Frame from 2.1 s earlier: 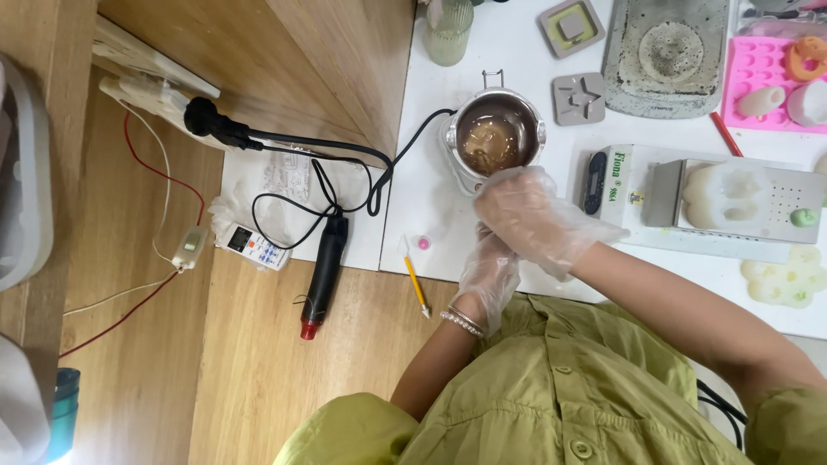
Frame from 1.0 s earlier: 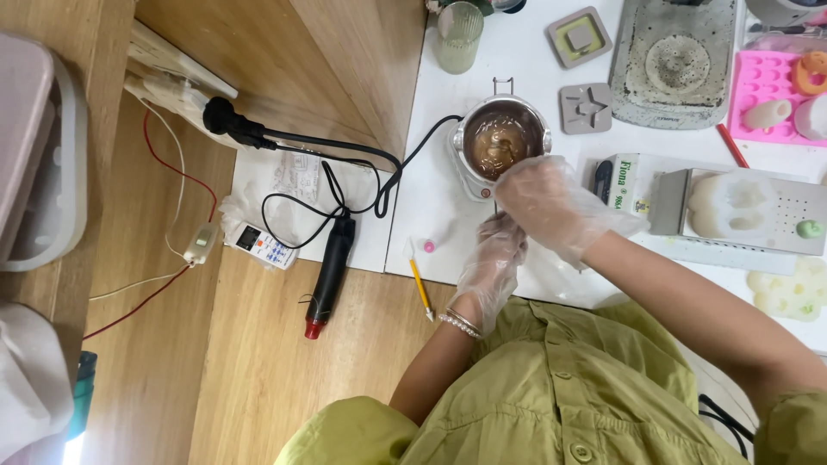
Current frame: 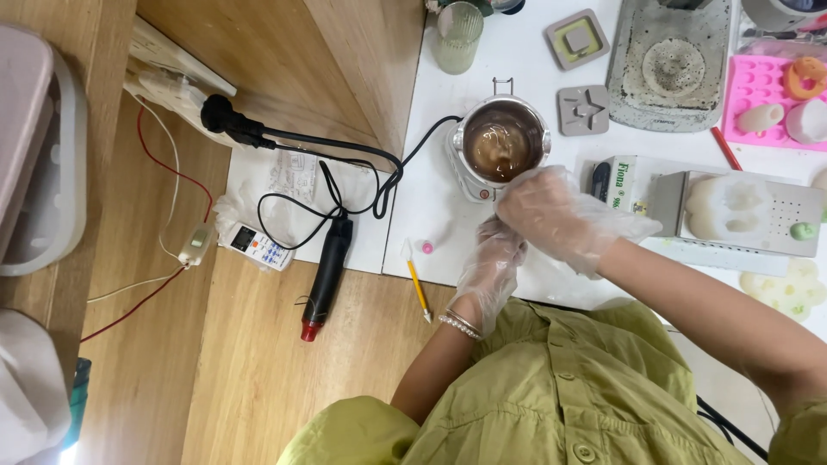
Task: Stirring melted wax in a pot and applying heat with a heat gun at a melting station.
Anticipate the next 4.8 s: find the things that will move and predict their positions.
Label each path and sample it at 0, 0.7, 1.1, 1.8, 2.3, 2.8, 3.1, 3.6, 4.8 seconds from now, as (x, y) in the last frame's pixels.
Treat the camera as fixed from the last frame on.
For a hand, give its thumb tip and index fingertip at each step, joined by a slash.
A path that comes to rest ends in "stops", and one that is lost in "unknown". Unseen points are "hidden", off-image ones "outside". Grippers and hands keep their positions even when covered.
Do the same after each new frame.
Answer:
thin metal stirring spoon: (507, 176) (518, 168) (526, 156) (537, 158) (540, 136) (531, 135) (528, 147) (522, 131) (523, 158)
left hand: (523, 226)/(514, 218) (520, 204)/(522, 221) (524, 203)/(526, 221) (526, 202)/(526, 220) (526, 202)/(530, 218) (525, 205)/(530, 210) (526, 203)/(531, 210) (525, 202)/(526, 220) (523, 201)/(526, 217)
right hand: (537, 213)/(541, 208) (550, 182)/(551, 184) (544, 162)/(565, 185) (541, 149)/(564, 153) (554, 138)/(573, 147) (547, 137)/(562, 152) (535, 143)/(555, 154) (525, 138)/(556, 157) (528, 152)/(562, 170)

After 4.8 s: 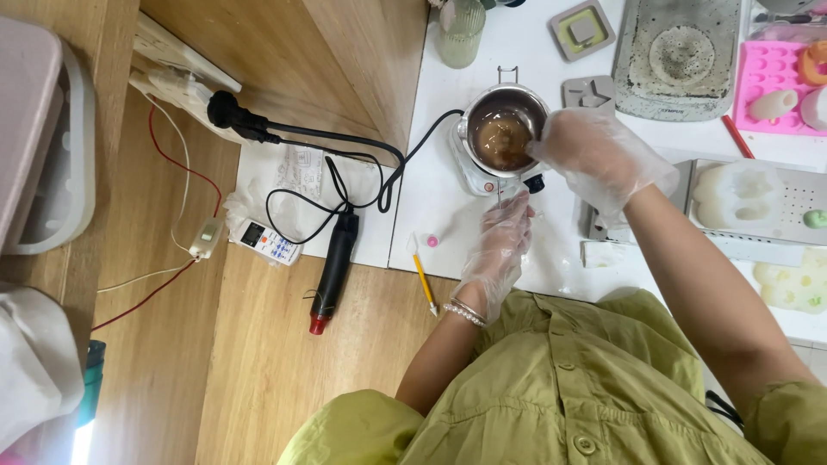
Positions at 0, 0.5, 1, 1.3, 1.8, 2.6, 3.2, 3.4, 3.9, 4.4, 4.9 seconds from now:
thin metal stirring spoon: (525, 151) (526, 127) (541, 122) (534, 143) (527, 131) (518, 148) (527, 148) (529, 132) (535, 147) (533, 147) (533, 137)
right hand: (530, 145)/(564, 162) (529, 131)/(556, 149) (558, 124)/(588, 154) (556, 145)/(566, 160) (539, 134)/(548, 142) (542, 143)/(549, 159) (538, 148)/(562, 170) (540, 139)/(564, 157) (547, 153)/(578, 176) (547, 150)/(573, 172) (548, 140)/(565, 154)

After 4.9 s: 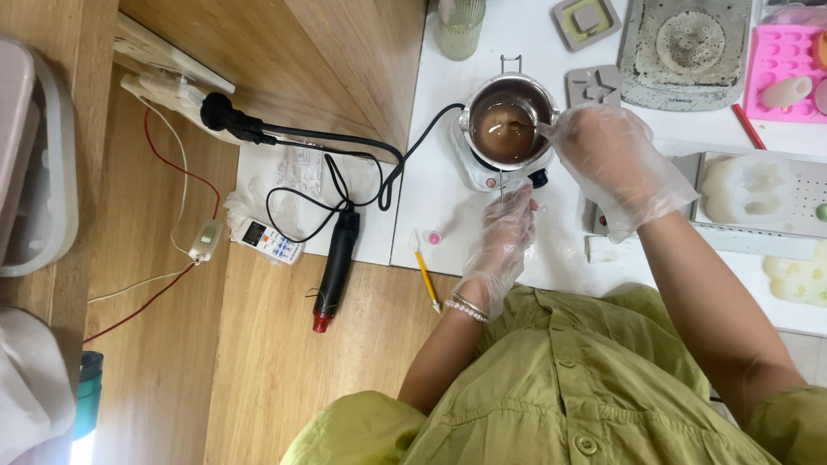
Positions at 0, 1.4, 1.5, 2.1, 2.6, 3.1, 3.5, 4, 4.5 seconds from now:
thin metal stirring spoon: (532, 128) (538, 110) (538, 110) (536, 119) (530, 123) (532, 119) (529, 122) stops
left hand: (529, 187)/(532, 201) (530, 185)/(530, 205) (530, 186)/(530, 204) (528, 185)/(528, 202) (510, 204)/(507, 202) (507, 216)/(502, 206) (519, 213)/(512, 199) stops
right hand: (548, 131)/(565, 145) (548, 107)/(567, 124) (546, 103)/(569, 112) (543, 118)/(563, 133) (535, 120)/(556, 137) (533, 121)/(561, 138) (530, 127)/(554, 144) (538, 126)/(563, 142) (528, 131)/(554, 145)

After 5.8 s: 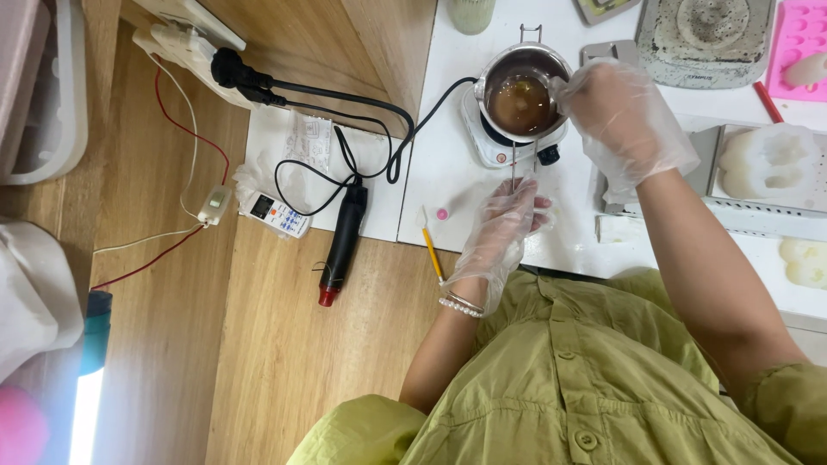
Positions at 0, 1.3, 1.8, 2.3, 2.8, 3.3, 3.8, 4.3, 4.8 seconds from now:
thin metal stirring spoon: (549, 84) (545, 91) (550, 96) (543, 93) (546, 106) (546, 116) (529, 127) (559, 115) (546, 121)
left hand: (533, 183)/(537, 183) (535, 182)/(537, 184) (532, 181)/(536, 184) (532, 181)/(536, 184) (531, 180)/(536, 185) (530, 174)/(537, 180) (536, 172)/(541, 178) (534, 163)/(543, 181) (531, 170)/(538, 182)
right hand: (550, 82)/(574, 97) (555, 89)/(579, 103) (559, 90)/(588, 112) (541, 96)/(566, 111) (561, 108)/(588, 133) (573, 141)/(575, 148) (552, 139)/(569, 157) (573, 135)/(583, 149) (564, 135)/(572, 148)

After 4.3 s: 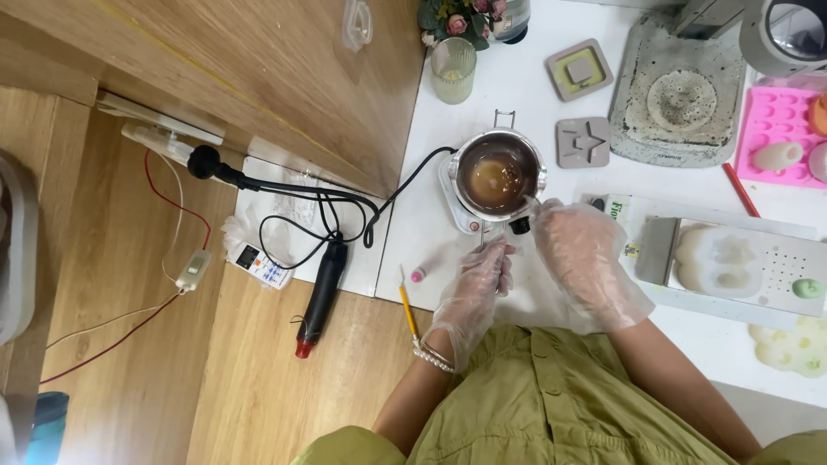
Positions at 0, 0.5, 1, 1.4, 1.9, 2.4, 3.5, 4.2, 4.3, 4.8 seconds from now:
thin metal stirring spoon: (525, 195) (516, 194) (501, 217) (521, 190) (506, 210) (496, 210) (511, 205) (520, 198) (517, 203) (521, 194)
right hand: (537, 215)/(548, 226) (533, 209)/(541, 220) (514, 237)/(523, 239) (541, 206)/(540, 211) (515, 219)/(544, 247) (512, 218)/(532, 238) (532, 216)/(526, 209) (536, 205)/(552, 220) (533, 213)/(547, 224) (538, 206)/(552, 222)

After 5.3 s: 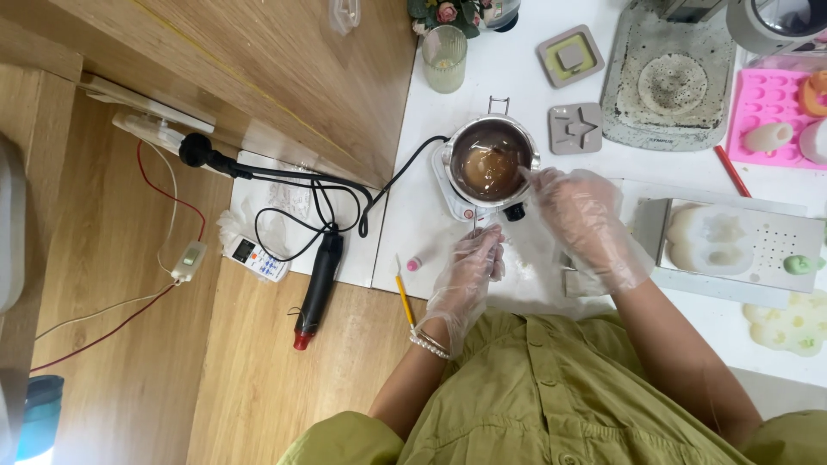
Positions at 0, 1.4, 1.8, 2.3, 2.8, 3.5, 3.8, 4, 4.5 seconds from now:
thin metal stirring spoon: (518, 169) (501, 177) (509, 174) (525, 160) (525, 164) (534, 159) (519, 165) stops
right hand: (555, 187)/(540, 162) (516, 200)/(521, 198) (526, 212)/(517, 182) (542, 180)/(547, 189) (548, 200)/(559, 206) (550, 178)/(553, 181) (545, 186)/(554, 185) (537, 179)/(543, 187) (537, 177)/(553, 192)

